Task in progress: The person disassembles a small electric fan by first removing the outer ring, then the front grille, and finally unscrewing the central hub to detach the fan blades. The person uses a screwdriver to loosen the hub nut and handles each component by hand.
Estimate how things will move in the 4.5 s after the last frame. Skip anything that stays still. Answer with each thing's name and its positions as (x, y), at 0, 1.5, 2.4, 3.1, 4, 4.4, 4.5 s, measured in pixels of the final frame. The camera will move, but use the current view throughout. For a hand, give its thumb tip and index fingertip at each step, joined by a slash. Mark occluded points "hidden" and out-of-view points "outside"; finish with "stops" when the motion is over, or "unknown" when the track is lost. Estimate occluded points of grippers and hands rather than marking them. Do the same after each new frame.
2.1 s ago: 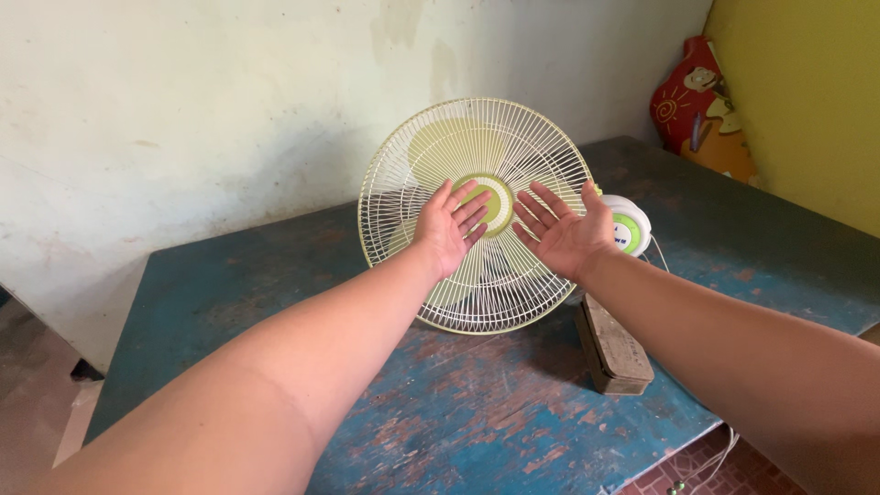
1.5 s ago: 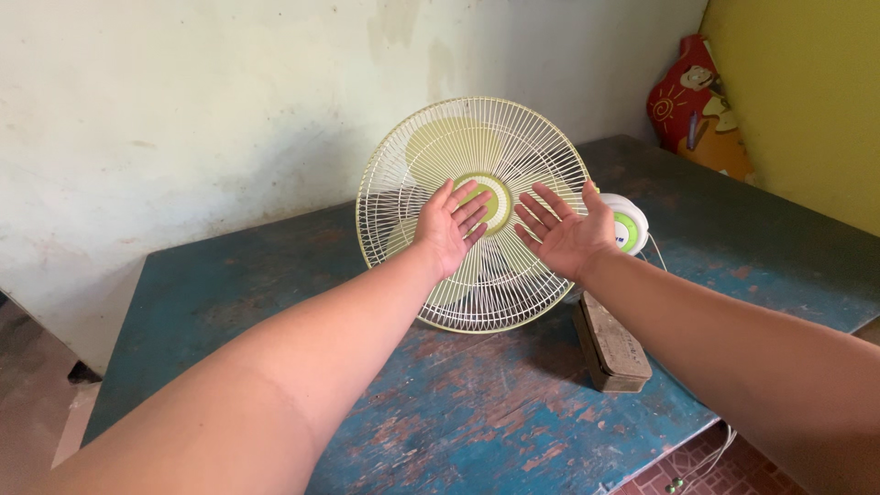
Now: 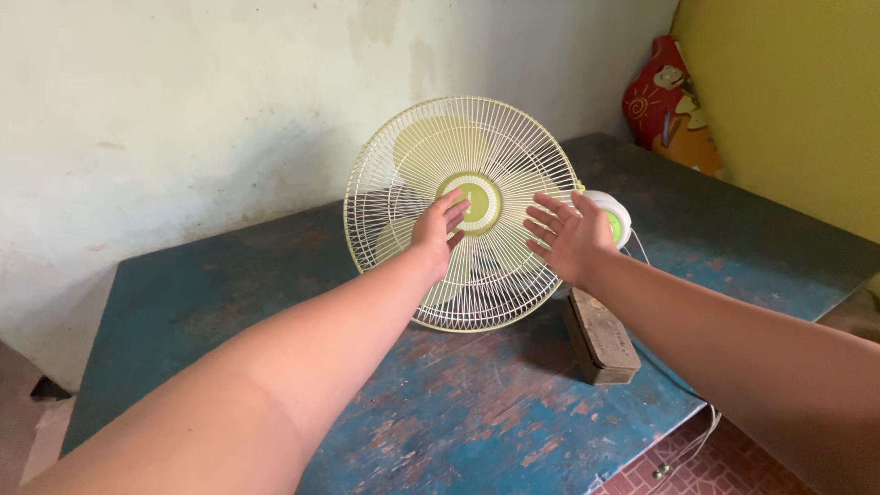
left hand: (450, 193)/(460, 191) (558, 216)/(569, 207) (568, 277)/(574, 271) (576, 314)/(571, 316) (576, 301)/(578, 302) stops
right hand: (576, 195)/(535, 197) (646, 222)/(628, 214) (622, 282)/(611, 276) (589, 327)/(616, 280) (605, 318)/(626, 287) (603, 316)/(631, 296) (603, 316)/(631, 307)

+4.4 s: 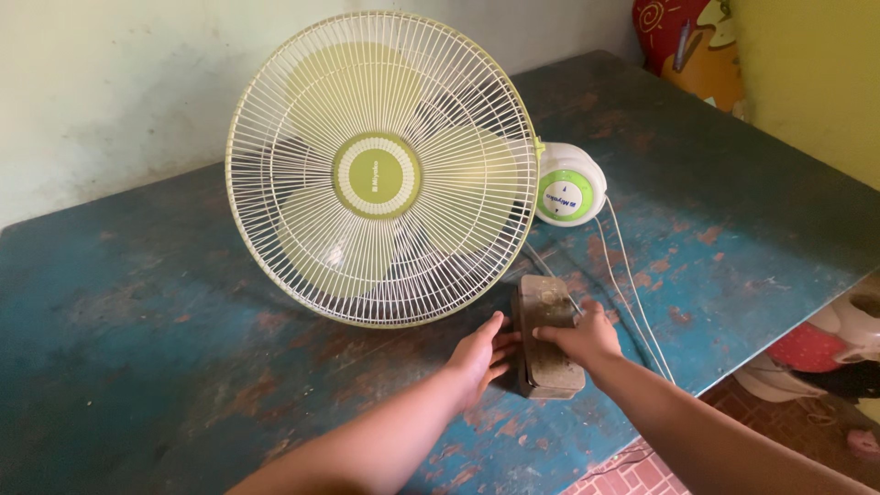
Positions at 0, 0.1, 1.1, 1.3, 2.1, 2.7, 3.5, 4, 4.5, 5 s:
red screwdriver with clear handle: hidden hidden hidden hidden (550, 355) (550, 355) (550, 356) (576, 315) (589, 288) (563, 229)
left hand: (497, 316)/(509, 321) (497, 314)/(513, 319) (514, 338)/(527, 333) (508, 338)/(520, 333) (500, 335)/(511, 328) (486, 336)/(500, 333) (475, 339)/(491, 335) (472, 338)/(489, 335) (480, 320)/(499, 315) (495, 244)/(509, 238)
right hand: (538, 334)/(582, 304) (539, 334)/(581, 317) (540, 342)/(575, 314) (581, 327)/(569, 327) (620, 352)/(626, 333) (572, 359)/(574, 342) (556, 385)/(545, 349) (585, 326)/(587, 311) (643, 287)/(629, 283) (632, 241)/(610, 229)

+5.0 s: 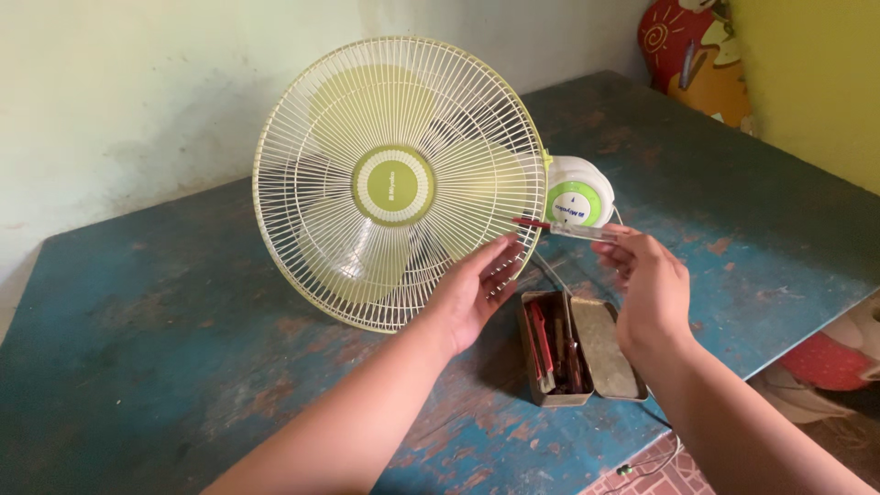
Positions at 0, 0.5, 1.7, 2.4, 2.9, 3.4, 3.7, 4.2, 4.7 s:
hinged metal tool tin: (558, 348) (558, 348) (558, 348) (558, 348) (564, 339) (569, 338) (580, 326) (603, 299) (607, 306)
red screwdriver with clear handle: (564, 230) (537, 197) (522, 210) (585, 275) (581, 313) (577, 310) (589, 296) (612, 263) (610, 274)
left hand: (500, 243)/(513, 239) (491, 203)/(499, 191) (500, 196)/(512, 184) (526, 302)/(533, 294) (540, 337)/(522, 319) (539, 335)/(527, 322) (548, 317)/(538, 310) (562, 291)/(552, 278) (562, 296)/(552, 281)
right hand: (629, 239)/(608, 228) (607, 215)/(586, 207) (541, 238)/(531, 230) (585, 305)/(593, 310) (579, 332)/(605, 339) (584, 329)/(602, 332) (595, 313)/(613, 316) (618, 284)/(637, 282) (617, 287)/(630, 289)

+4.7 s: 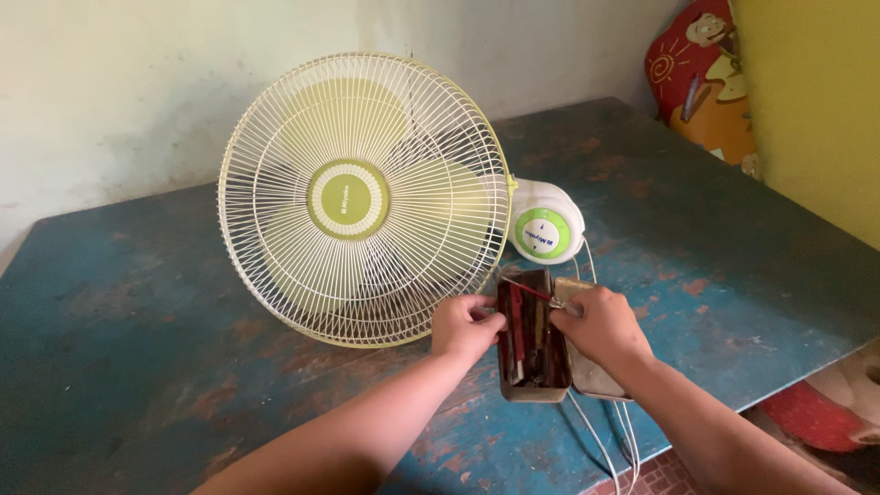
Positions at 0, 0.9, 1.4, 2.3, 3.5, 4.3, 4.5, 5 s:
hinged metal tool tin: (535, 336) (630, 324) (649, 318) stops
red screwdriver with clear handle: (550, 301) (620, 297) (644, 295) (596, 239) (523, 214) (508, 227) stops
left hand: (499, 318)/(494, 301) (596, 336)/(576, 309) (634, 338)/(638, 327) (553, 271)/(561, 251) (481, 202)/(469, 124) (331, 207)/(254, 189) (323, 210)/(241, 197) (306, 205)/(225, 206)
right hand: (555, 315)/(571, 319) (639, 312)/(651, 313) (658, 310)/(669, 308) (608, 261)/(602, 261) (512, 220)/(511, 236) (466, 238)/(499, 231) stops

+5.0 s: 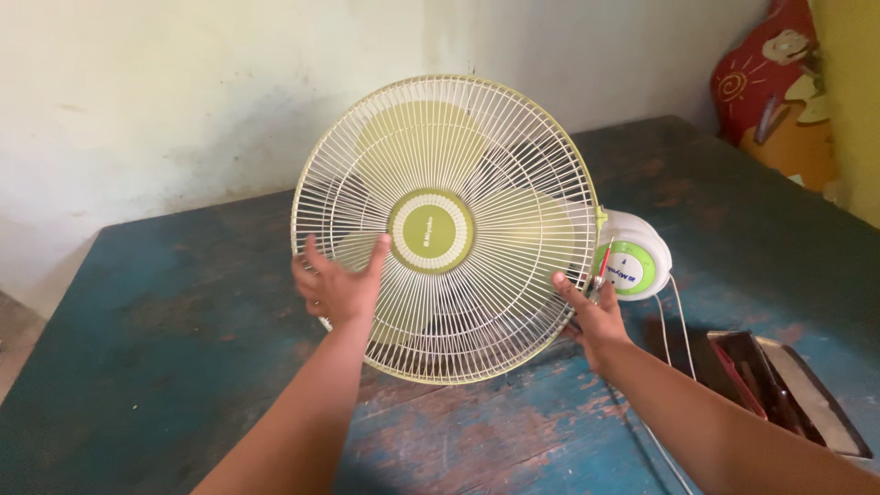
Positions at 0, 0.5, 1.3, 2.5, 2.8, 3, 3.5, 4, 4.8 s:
white and green electric fan: (430, 231) (429, 233) (447, 213) (428, 208) (430, 211) (430, 209) (428, 201) (434, 205) (434, 226)
red screwdriver with clear handle: (601, 275) (604, 278) (629, 269) (620, 230) (627, 236) (640, 250) (621, 246) (620, 249) (627, 275)
left hand: (388, 241)/(306, 239) (357, 250)/(276, 276) (337, 245)/(312, 278) (325, 232)/(268, 234) (326, 230)/(270, 223) (371, 217)/(337, 186) (571, 201)/(544, 171) (591, 232)/(553, 178) (598, 271)/(562, 202)
right hand: (557, 281)/(590, 274) (560, 280)/(592, 274) (585, 256)/(591, 271) (578, 216)/(589, 250) (592, 227)/(594, 254) (628, 265)/(617, 267) (626, 265)/(614, 263) (629, 266)/(617, 269) (633, 300)/(624, 296)

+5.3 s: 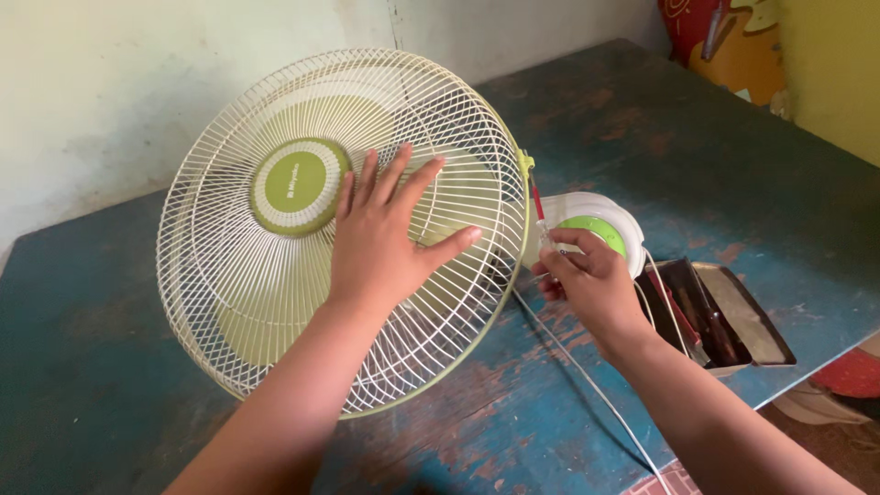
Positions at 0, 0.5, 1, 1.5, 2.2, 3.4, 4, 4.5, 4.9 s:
white and green electric fan: (323, 209) (300, 222) (281, 238) (280, 236) (280, 235) stops
red screwdriver with clear handle: (542, 220) (528, 218) (512, 213) (507, 203) (500, 193) (493, 187) (489, 180) (481, 183) (489, 176)
left hand: (479, 237)/(437, 159) (451, 250)/(405, 168) (435, 257)/(379, 179) (423, 248)/(367, 176) (458, 221)/(367, 162) (451, 214)/(361, 154) (443, 208)/(356, 150) stops
right hand: (547, 251)/(546, 238) (534, 255)/(536, 237) (533, 244)/(513, 233) (522, 226)/(508, 231) (513, 217)/(503, 219) (495, 216)/(508, 206) (508, 198)/(498, 200) (498, 215)/(485, 201) (513, 190)/(488, 203)

